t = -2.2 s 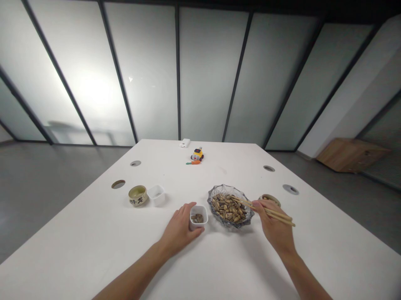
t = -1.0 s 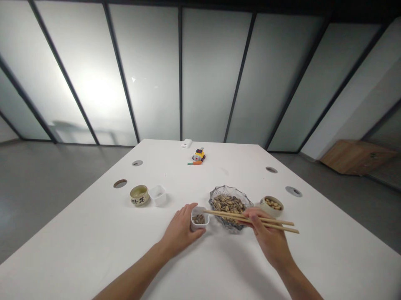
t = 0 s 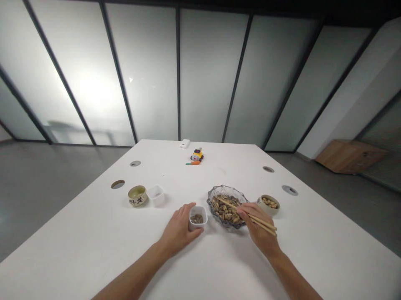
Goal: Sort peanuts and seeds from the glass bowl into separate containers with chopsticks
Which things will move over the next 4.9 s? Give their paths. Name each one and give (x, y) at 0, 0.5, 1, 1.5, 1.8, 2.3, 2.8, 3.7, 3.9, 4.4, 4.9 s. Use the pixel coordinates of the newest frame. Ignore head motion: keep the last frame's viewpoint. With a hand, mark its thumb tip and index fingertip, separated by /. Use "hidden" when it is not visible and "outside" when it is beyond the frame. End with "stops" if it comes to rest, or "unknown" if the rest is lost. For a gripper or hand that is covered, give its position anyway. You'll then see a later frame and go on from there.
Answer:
pair of wooden chopsticks: (247, 214) (250, 216) (251, 211) (247, 211) (252, 211) (255, 213) (249, 213) (254, 216) (246, 213) (250, 213) (255, 215)
right hand: (240, 211)/(236, 213) (250, 210)/(243, 213) (243, 207)/(240, 204) (240, 207)/(237, 208) (246, 205)/(242, 207) (251, 208)/(246, 210) (241, 209)/(238, 211) (245, 209)/(242, 210) (238, 211)/(235, 209) (243, 207)/(239, 209) (246, 210)/(242, 210)

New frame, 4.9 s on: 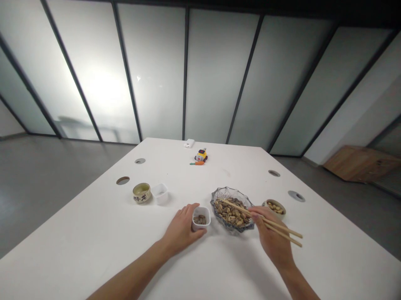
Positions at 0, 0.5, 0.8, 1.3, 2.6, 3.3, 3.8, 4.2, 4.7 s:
pair of wooden chopsticks: (261, 219) (250, 217) (256, 217) (259, 218) (254, 221) (258, 221) (255, 222) (255, 223) (259, 226)
right hand: (251, 213)/(247, 213) (241, 213)/(238, 215) (249, 210)/(245, 212) (257, 211)/(251, 214) (246, 215)/(244, 220) (256, 215)/(249, 217) (249, 217)/(246, 220) (247, 218)/(243, 219) (253, 219)/(245, 221)

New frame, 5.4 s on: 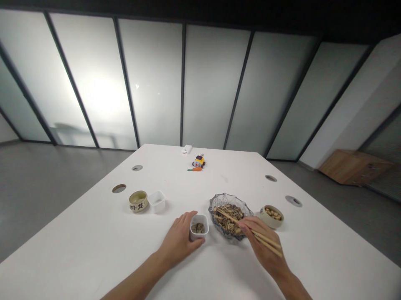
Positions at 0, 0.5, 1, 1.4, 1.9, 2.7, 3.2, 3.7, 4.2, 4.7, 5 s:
pair of wooden chopsticks: (249, 230) (257, 228) (259, 227) (253, 225) (255, 225) (254, 222) (260, 223) (252, 225) (257, 225) (249, 228) (251, 226)
right hand: (243, 226)/(237, 226) (259, 224)/(248, 225) (251, 221)/(249, 215) (247, 221)/(245, 221) (250, 220)/(246, 222) (249, 217)/(244, 219) (254, 215)/(250, 217) (246, 221)/(242, 223) (250, 220)/(245, 221) (249, 224)/(242, 225) (244, 223)/(241, 221)

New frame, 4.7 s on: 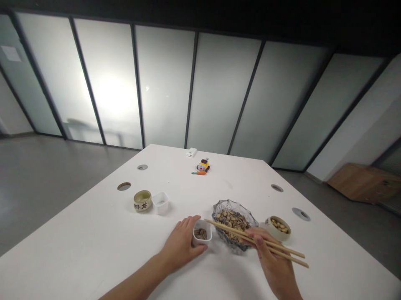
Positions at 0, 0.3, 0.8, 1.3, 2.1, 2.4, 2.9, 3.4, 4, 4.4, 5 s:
pair of wooden chopsticks: (254, 239) (257, 237) (258, 237) (260, 236) (255, 238) (266, 236) (258, 237) (257, 238) (261, 237) (257, 236) (265, 237)
right hand: (255, 234)/(247, 235) (250, 233)/(246, 231) (251, 231)/(246, 231) (260, 230)/(252, 231) (248, 232)/(243, 232) (260, 230)/(253, 229) (250, 230)/(246, 229) (248, 232)/(244, 232) (254, 230)/(250, 230) (251, 232)/(247, 232) (262, 231)/(253, 231)

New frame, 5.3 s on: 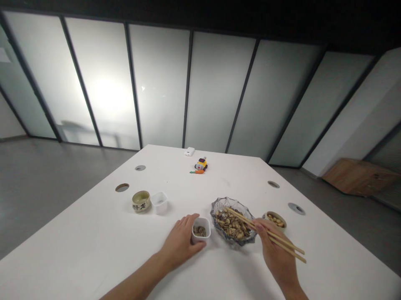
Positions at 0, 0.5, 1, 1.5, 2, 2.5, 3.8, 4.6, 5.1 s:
pair of wooden chopsticks: (264, 232) (254, 229) (256, 228) (255, 232) (257, 233) (258, 228) (262, 228) (256, 233) (263, 228)
right hand: (256, 226)/(252, 224) (247, 224)/(244, 223) (250, 223)/(246, 222) (247, 227)/(243, 226) (256, 226)/(249, 228) (250, 221)/(247, 221) (256, 220)/(251, 221) (246, 227)/(243, 226) (258, 222)/(254, 223)

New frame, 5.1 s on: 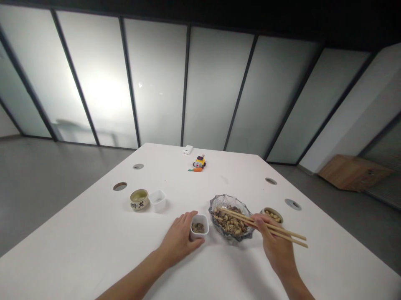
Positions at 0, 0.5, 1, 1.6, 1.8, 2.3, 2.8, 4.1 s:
pair of wooden chopsticks: (261, 224) (258, 227) (265, 224) (267, 225) (261, 225) (261, 222) (261, 226) (253, 231)
right hand: (256, 218)/(252, 219) (249, 221)/(246, 221) (257, 217)/(254, 218) (259, 217)/(255, 218) (252, 218)/(248, 220) (262, 216)/(255, 219) (255, 220)/(252, 223) (250, 224)/(244, 227)

